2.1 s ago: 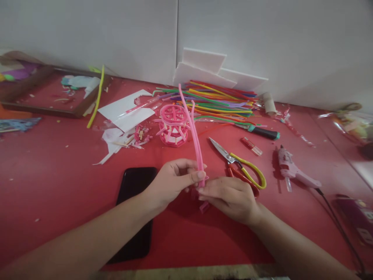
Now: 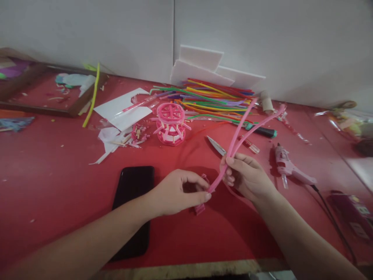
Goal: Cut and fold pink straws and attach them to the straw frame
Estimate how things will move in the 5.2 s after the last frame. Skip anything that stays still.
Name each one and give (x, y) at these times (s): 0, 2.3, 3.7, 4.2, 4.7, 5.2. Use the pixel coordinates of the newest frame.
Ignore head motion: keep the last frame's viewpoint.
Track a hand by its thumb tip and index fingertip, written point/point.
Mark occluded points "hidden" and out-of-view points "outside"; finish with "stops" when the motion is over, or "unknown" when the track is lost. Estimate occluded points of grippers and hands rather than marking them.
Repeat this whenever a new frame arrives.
bunch of pink straws: (230, 154) (203, 185) (203, 184) (202, 186) (203, 185) (207, 198)
scissors with yellow and red handles: (227, 156) (271, 194) (255, 192) (256, 195) (250, 165) (219, 148)
left hand: (214, 198)/(213, 196) (211, 185)/(212, 171) (207, 184)/(209, 170) (208, 188)/(209, 169) (208, 184)/(207, 162) (213, 203)/(216, 183)
right hand: (225, 159)/(223, 164) (265, 209)/(282, 200) (251, 202)/(270, 193) (251, 208)/(271, 198) (247, 174)/(258, 174) (234, 180)/(211, 173)

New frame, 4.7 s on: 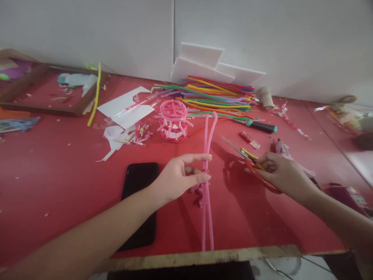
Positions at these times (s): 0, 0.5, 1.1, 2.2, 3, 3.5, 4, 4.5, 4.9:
bunch of pink straws: (206, 179) (210, 191) (207, 179) (205, 172) (204, 167) (200, 163) (210, 164) stops
scissors with yellow and red handles: (251, 160) (243, 159) stops
left hand: (211, 177)/(210, 157) (217, 195)/(219, 177) (198, 154)/(190, 138) (209, 162)/(212, 170) (208, 172)/(202, 183) (201, 165)/(195, 177) (208, 166)/(201, 176) (200, 155)/(202, 163) (203, 155)/(206, 159)
right hand: (248, 168)/(259, 169) (236, 174)/(214, 167) (220, 175)/(213, 177) (209, 185)/(202, 188) (232, 162)/(225, 165) (265, 141)/(259, 143) (236, 159)/(225, 153) (215, 166)/(210, 163) (213, 166)/(210, 163)

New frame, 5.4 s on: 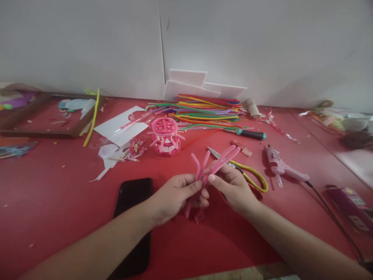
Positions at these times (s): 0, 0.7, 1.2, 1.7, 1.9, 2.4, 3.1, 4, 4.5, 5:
bunch of pink straws: (204, 176) (195, 175) (185, 166) (188, 166) (189, 167) (186, 163) (190, 162) (190, 162) (186, 161) (196, 160)
left hand: (209, 182)/(207, 189) (203, 178)/(202, 184) (188, 168)/(191, 169) (197, 170)/(197, 176) (198, 170)/(198, 178) (196, 168)/(196, 176) (196, 169)/(204, 170) (204, 184)/(202, 186) (204, 178)/(201, 180) (205, 183)/(202, 183)
right hand: (209, 178)/(206, 176) (206, 185)/(210, 173) (197, 208)/(194, 196) (197, 204)/(196, 196) (195, 208)/(193, 195) (197, 208)/(193, 195) (196, 203)/(194, 195) (202, 203)/(199, 198) (209, 195)/(202, 195) (210, 198)/(201, 198)

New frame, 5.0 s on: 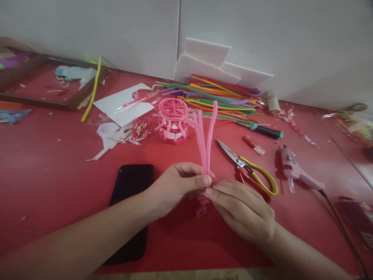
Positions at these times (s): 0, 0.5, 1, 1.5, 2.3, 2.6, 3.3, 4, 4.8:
bunch of pink straws: (205, 152) (196, 147) (186, 143) (194, 146) (195, 148) (196, 148) (199, 148) (206, 152) (205, 153)
left hand: (215, 180)/(210, 178) (213, 176)/(206, 179) (202, 163)/(194, 169) (208, 171)/(201, 174) (210, 170)/(203, 178) (210, 172)/(202, 178) (213, 178)/(208, 178) (215, 179)/(215, 174) (215, 186)/(205, 178)
right hand: (216, 195)/(206, 194) (215, 187)/(214, 186) (209, 189)/(203, 192) (212, 176)/(212, 182) (213, 185)/(205, 177) (210, 187)/(204, 181) (209, 192)/(208, 191) (211, 193)/(208, 192) (211, 191)/(212, 194)

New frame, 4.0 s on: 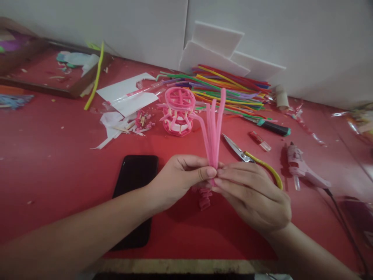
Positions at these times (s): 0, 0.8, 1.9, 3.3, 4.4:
bunch of pink straws: (213, 144) (212, 145) (211, 141) (214, 131) (201, 132)
left hand: (222, 171)/(222, 167) (221, 178)/(210, 170) (222, 175)/(198, 163) (222, 173)/(218, 163) (214, 166)/(214, 154)
right hand: (217, 185)/(214, 184) (217, 184)/(218, 186) (219, 180)/(218, 178) (218, 175)/(219, 184) (209, 175)/(208, 177)

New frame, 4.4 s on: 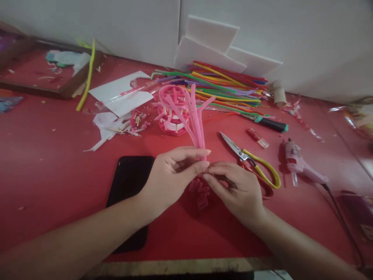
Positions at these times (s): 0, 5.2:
bunch of pink straws: (197, 131) (208, 144)
left hand: (211, 165)/(210, 153) (214, 180)/(213, 158)

